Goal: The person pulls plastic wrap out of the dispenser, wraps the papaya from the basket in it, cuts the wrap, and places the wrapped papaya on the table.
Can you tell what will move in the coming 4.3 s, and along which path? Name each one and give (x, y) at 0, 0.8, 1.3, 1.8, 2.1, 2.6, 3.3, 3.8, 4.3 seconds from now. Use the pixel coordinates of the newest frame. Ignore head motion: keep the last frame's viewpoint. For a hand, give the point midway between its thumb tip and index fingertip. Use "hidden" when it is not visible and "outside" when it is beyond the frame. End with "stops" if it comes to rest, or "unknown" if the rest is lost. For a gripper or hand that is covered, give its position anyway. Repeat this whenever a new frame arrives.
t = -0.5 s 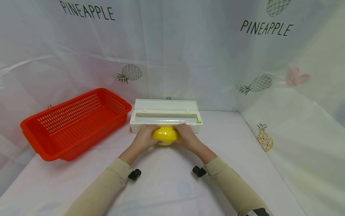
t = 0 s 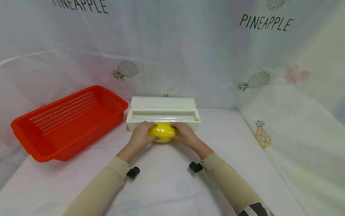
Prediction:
yellow papaya: (163, 132) (166, 134) (171, 135) stops
clear plastic wrap sheet: (163, 129) (167, 132) (178, 133) (184, 129) stops
green sliding cutter: (196, 119) (196, 119) (196, 119) (196, 119) (196, 119) (198, 119) (197, 119) (187, 118) (172, 118)
left hand: (158, 134) (159, 134) (168, 129) (186, 123) (193, 119) (200, 121) (197, 122) (188, 122) (173, 122)
right hand: (170, 134) (171, 135) (191, 122) (195, 118) stops

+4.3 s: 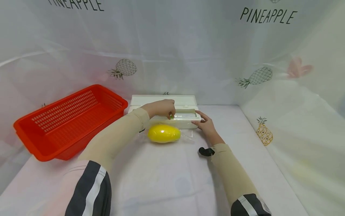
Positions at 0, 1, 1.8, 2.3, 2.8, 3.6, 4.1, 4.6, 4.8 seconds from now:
yellow papaya: (164, 133) (164, 133) (164, 133) (164, 133) (164, 133) (162, 140) (162, 142) (159, 146) (158, 147)
clear plastic wrap sheet: (166, 132) (166, 132) (166, 132) (166, 132) (163, 135) (163, 140) (161, 142) (157, 144) (158, 147)
green sliding cutter: (171, 116) (142, 117) hidden hidden hidden hidden hidden hidden hidden
left hand: (173, 120) (145, 120) unknown
right hand: (195, 116) (195, 116) (195, 117) (196, 117) (196, 117) (195, 113) (166, 124) (161, 127) (165, 127)

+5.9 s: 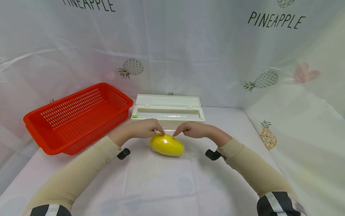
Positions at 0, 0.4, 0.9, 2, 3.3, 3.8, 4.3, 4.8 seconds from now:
clear plastic wrap sheet: (170, 145) (170, 145) (169, 144) (167, 140) (166, 144) (166, 153) (169, 154) (169, 154)
left hand: (161, 135) (164, 144) (164, 145) (164, 136) (164, 146) (166, 147) (170, 146) (172, 148)
right hand: (180, 135) (175, 143) (173, 146) (173, 137) (173, 147) (174, 148) (173, 148) (180, 155)

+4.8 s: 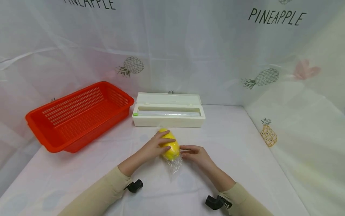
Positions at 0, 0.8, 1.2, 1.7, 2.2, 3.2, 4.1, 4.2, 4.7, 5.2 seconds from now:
clear plastic wrap sheet: (170, 152) (171, 152) (171, 153) (171, 151) (171, 150) (173, 146) stops
left hand: (173, 146) (171, 144) (173, 145) (175, 146) (175, 150) (180, 154) (177, 150) (177, 148) (173, 142) (173, 138)
right hand: (181, 153) (179, 168) (177, 178) (183, 173) (177, 174) (182, 157) (183, 151) (183, 150) (180, 142) (178, 139)

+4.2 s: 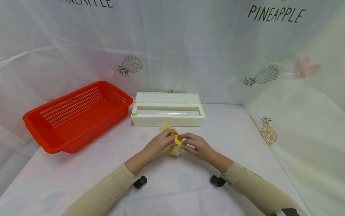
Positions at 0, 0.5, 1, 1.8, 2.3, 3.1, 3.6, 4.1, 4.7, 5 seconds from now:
left hand: (176, 148) (173, 142) (172, 137) (171, 139) (173, 142) (169, 140) (165, 137) (166, 133) stops
right hand: (182, 150) (180, 142) (178, 139) (178, 138) (177, 139) (176, 143) (174, 143) (172, 136) (168, 133) (169, 132)

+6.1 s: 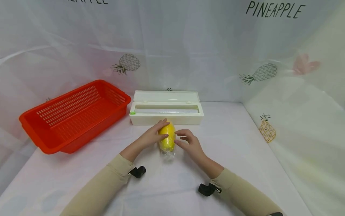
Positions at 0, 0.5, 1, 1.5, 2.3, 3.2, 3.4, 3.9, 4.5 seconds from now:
clear plastic wrap sheet: (168, 142) (168, 141) (168, 141) (168, 141) (168, 138) stops
left hand: (169, 129) (169, 128) (168, 126) (167, 126) (171, 130) (170, 127) (169, 127) (168, 139) (171, 142)
right hand: (175, 139) (166, 160) (170, 165) (169, 159) (172, 149) (171, 136) (171, 136) (172, 135) (173, 138)

